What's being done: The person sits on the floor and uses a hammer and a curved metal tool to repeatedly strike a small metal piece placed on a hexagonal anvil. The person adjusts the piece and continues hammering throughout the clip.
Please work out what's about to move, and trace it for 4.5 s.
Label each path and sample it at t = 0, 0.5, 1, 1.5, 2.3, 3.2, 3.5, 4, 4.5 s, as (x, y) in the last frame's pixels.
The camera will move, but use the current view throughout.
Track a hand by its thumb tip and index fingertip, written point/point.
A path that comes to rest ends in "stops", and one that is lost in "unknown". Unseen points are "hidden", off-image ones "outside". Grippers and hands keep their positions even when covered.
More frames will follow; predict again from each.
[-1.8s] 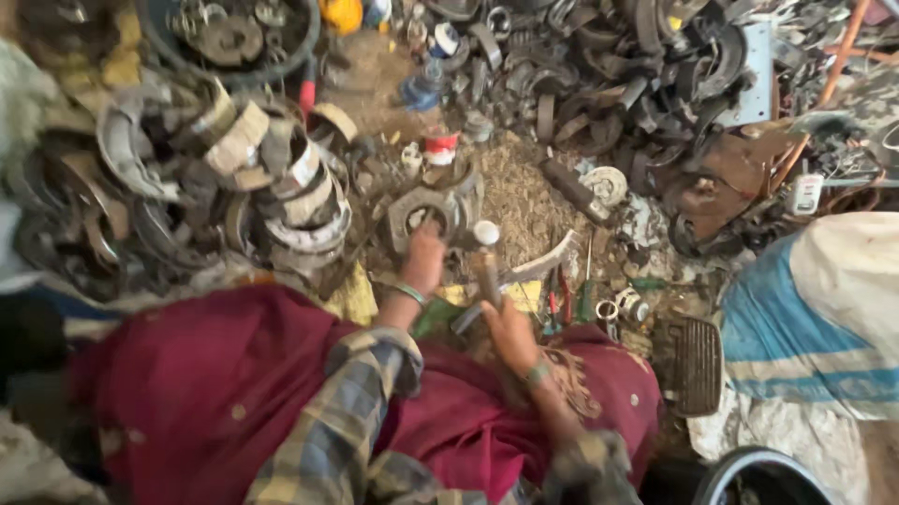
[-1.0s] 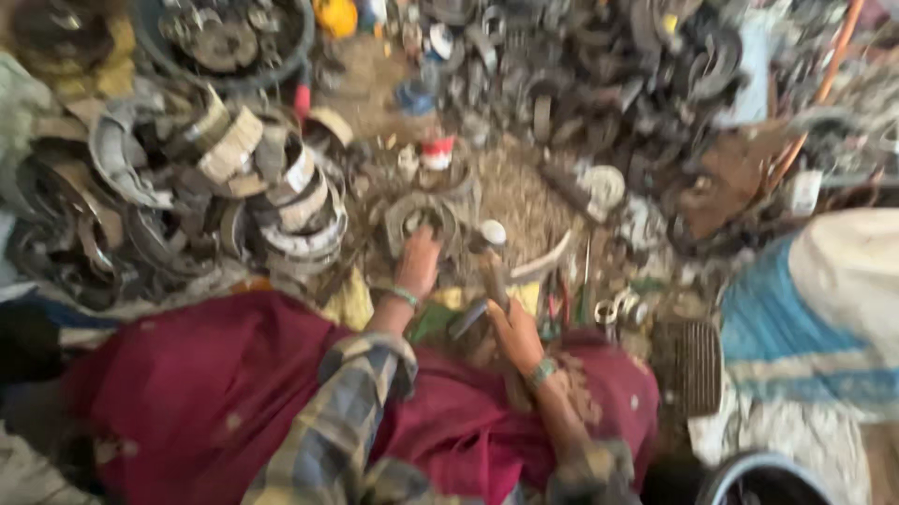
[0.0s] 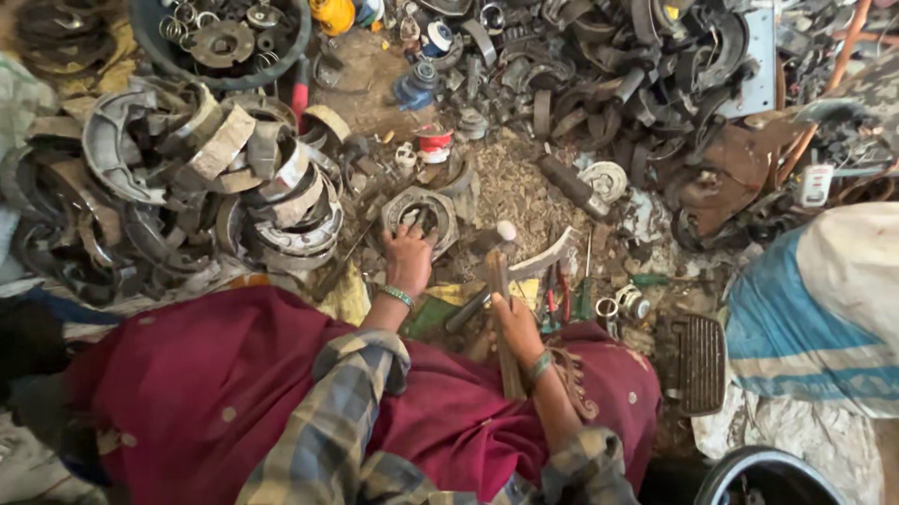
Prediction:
wooden-handled hammer: (497, 269) (506, 269) (506, 269) (517, 256) (558, 238) (492, 265) (499, 264) (507, 266) (507, 266)
small dark metal piece: (419, 220) (422, 216) (423, 216) (423, 217) (422, 216) (424, 218) (428, 228) (439, 210) (431, 216)
left hand: (426, 250)/(435, 234) (431, 248)/(435, 227) (448, 260)/(433, 227) (432, 260)/(429, 257) (436, 256)/(433, 255) (430, 257)/(437, 238) (445, 250)/(432, 224) (457, 209)/(432, 190) (464, 264)/(445, 230)
right hand: (501, 298)/(498, 311) (499, 291)/(499, 304) (496, 292)/(497, 304) (504, 291)/(510, 287) (535, 276)/(540, 270) (483, 293)/(489, 301) (492, 287)/(490, 300) (503, 282)/(497, 296) (502, 282)/(495, 293)

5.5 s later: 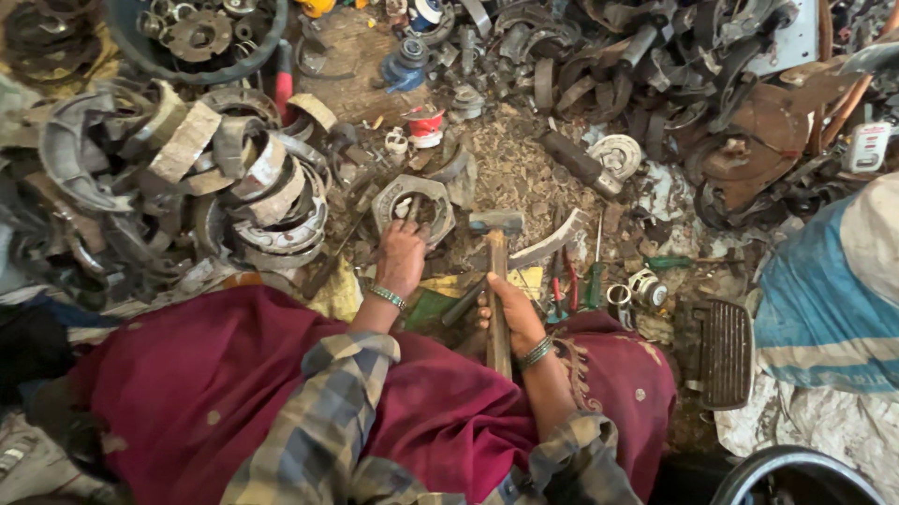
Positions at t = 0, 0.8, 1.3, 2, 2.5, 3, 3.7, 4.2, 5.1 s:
wooden-handled hammer: (497, 258) (572, 217) (527, 228) (486, 235) (496, 238) (700, 211) (621, 224) (485, 257) (509, 255)
left hand: (426, 245)/(425, 234) (429, 244)/(429, 242) (427, 249)/(427, 245) (426, 257)/(425, 254) (432, 251)/(433, 249) (432, 253)/(431, 251) (429, 253)/(429, 247) stops
right hand: (493, 276)/(487, 290) (506, 268)/(526, 248) (504, 276)/(516, 271) (471, 275)/(484, 276) (494, 288)/(492, 264) (606, 249)/(612, 243) (576, 266)/(562, 270) (472, 292)/(486, 292) (500, 284)/(510, 290)

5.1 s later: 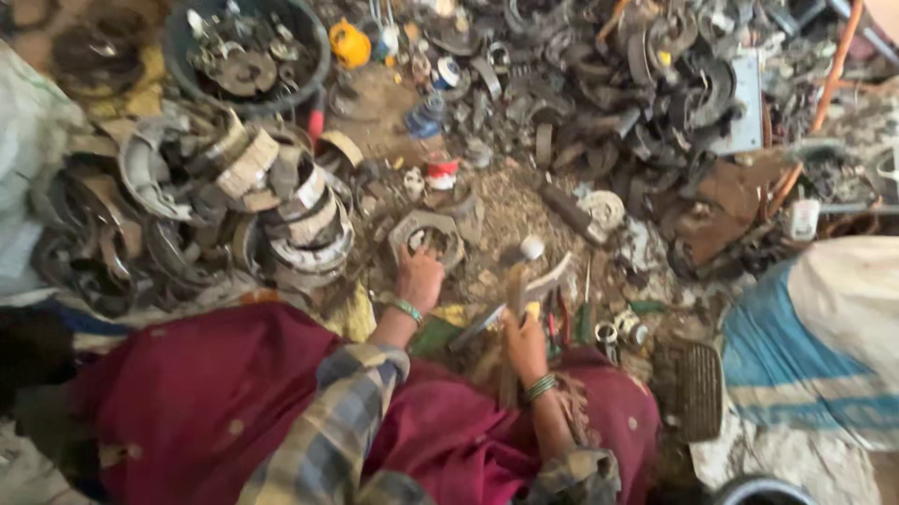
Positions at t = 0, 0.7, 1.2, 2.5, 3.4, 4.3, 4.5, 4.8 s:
wooden-handled hammer: (515, 285) (492, 289) (765, 317) (497, 296) (491, 295) (504, 286) (568, 272) (752, 325)
right hand: (506, 312)/(514, 318) (483, 325)/(497, 324) (658, 317)/(651, 292) (491, 329)/(505, 327) (490, 326)/(505, 317) (498, 317)/(509, 321) (555, 315)/(547, 316) (615, 313)/(609, 291)

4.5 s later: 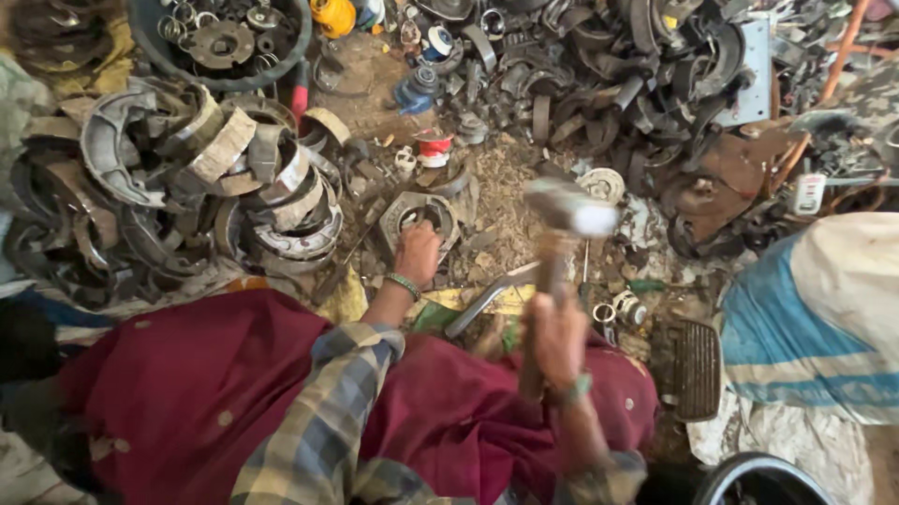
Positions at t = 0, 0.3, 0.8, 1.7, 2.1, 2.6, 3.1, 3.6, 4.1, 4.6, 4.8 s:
wooden-handled hammer: (556, 252) (742, 302) (508, 273) (579, 286) (571, 288) stops
left hand: (439, 248)/(437, 249) (432, 251)/(435, 249) (430, 247)/(430, 246) (446, 332)/(455, 308) (437, 325)/(442, 309) (461, 339)/(450, 336) (474, 281)/(468, 272) (429, 256)/(425, 245) (456, 247)/(431, 207) (416, 221)/(420, 213) (423, 221)/(415, 213)
right hand: (544, 297)/(536, 298) (603, 294)/(597, 271) (504, 295)/(512, 306) (553, 292)/(576, 296) (523, 304)/(528, 295) (529, 295)/(529, 285) (525, 303)/(524, 293) (518, 312)/(520, 298) (460, 293)/(483, 303) (478, 290)/(479, 313) (493, 281)/(486, 292)

